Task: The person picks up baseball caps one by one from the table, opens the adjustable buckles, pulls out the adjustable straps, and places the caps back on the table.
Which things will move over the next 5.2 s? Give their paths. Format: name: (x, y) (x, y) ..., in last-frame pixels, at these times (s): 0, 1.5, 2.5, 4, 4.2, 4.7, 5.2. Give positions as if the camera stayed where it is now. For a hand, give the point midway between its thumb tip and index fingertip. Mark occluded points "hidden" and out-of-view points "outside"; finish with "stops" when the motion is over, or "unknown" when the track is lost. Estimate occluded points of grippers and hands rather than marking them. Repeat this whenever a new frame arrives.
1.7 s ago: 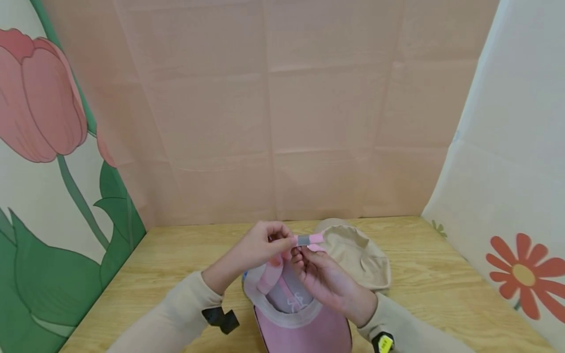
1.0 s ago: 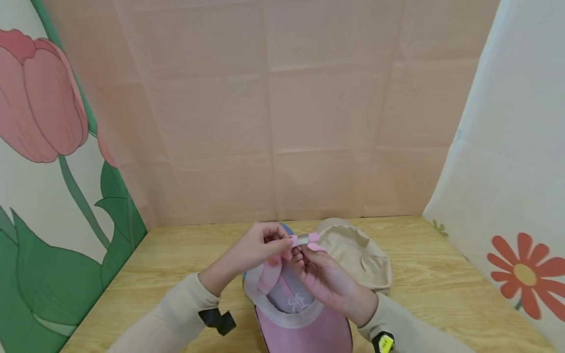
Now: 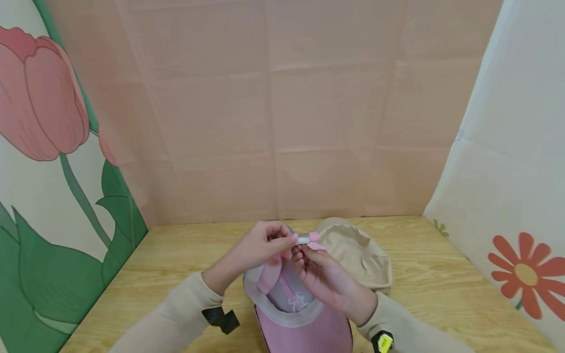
left hand: (310, 243) (310, 238) (309, 243) (310, 243) (308, 243) (300, 243) (289, 261)

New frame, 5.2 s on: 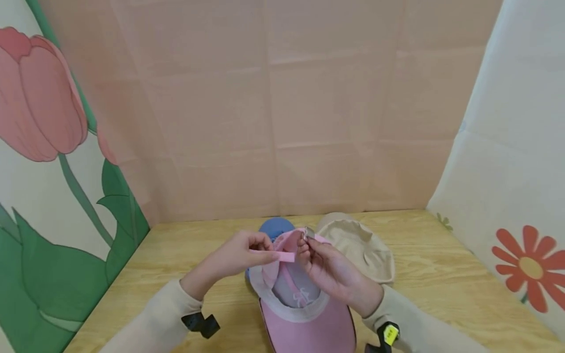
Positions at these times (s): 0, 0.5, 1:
left hand: (290, 259) (296, 299) (283, 243)

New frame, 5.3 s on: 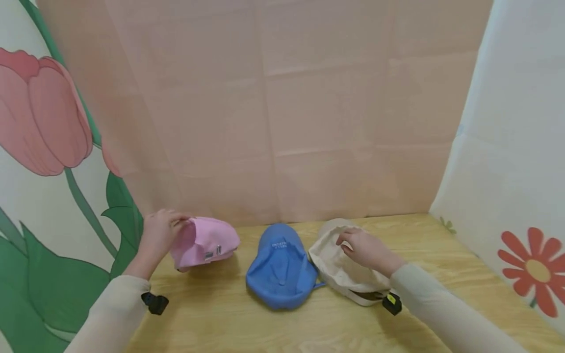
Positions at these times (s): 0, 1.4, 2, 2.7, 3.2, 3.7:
pink baseball cap: (205, 243) (203, 263) stops
left hand: (204, 220) (235, 272) (294, 299) unknown

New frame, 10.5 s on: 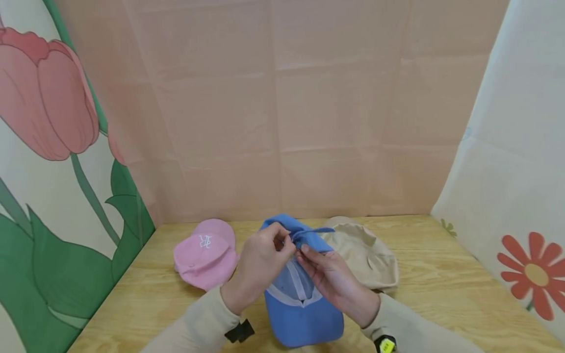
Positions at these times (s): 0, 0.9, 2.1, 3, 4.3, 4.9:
blue baseball cap: (298, 280) (302, 281) (303, 271) (296, 262) (300, 258) (302, 258)
left hand: (304, 241) (307, 242) (312, 233) (312, 236) (311, 234) (317, 237)
right hand: (317, 246) (321, 244) (324, 235) (320, 236) (325, 239) (326, 239)

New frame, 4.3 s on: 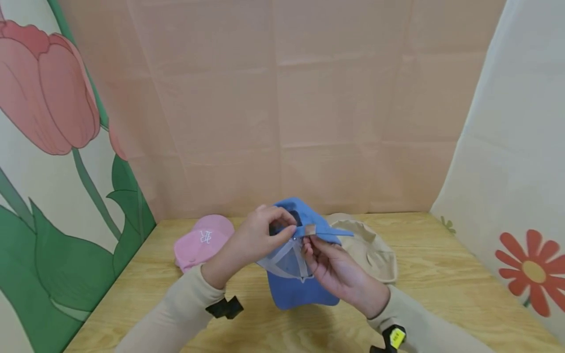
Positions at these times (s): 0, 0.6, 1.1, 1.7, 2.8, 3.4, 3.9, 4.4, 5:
left hand: (311, 230) (317, 233) (315, 234) (317, 232) (315, 237) (311, 237) (321, 236) (320, 239) (316, 240)

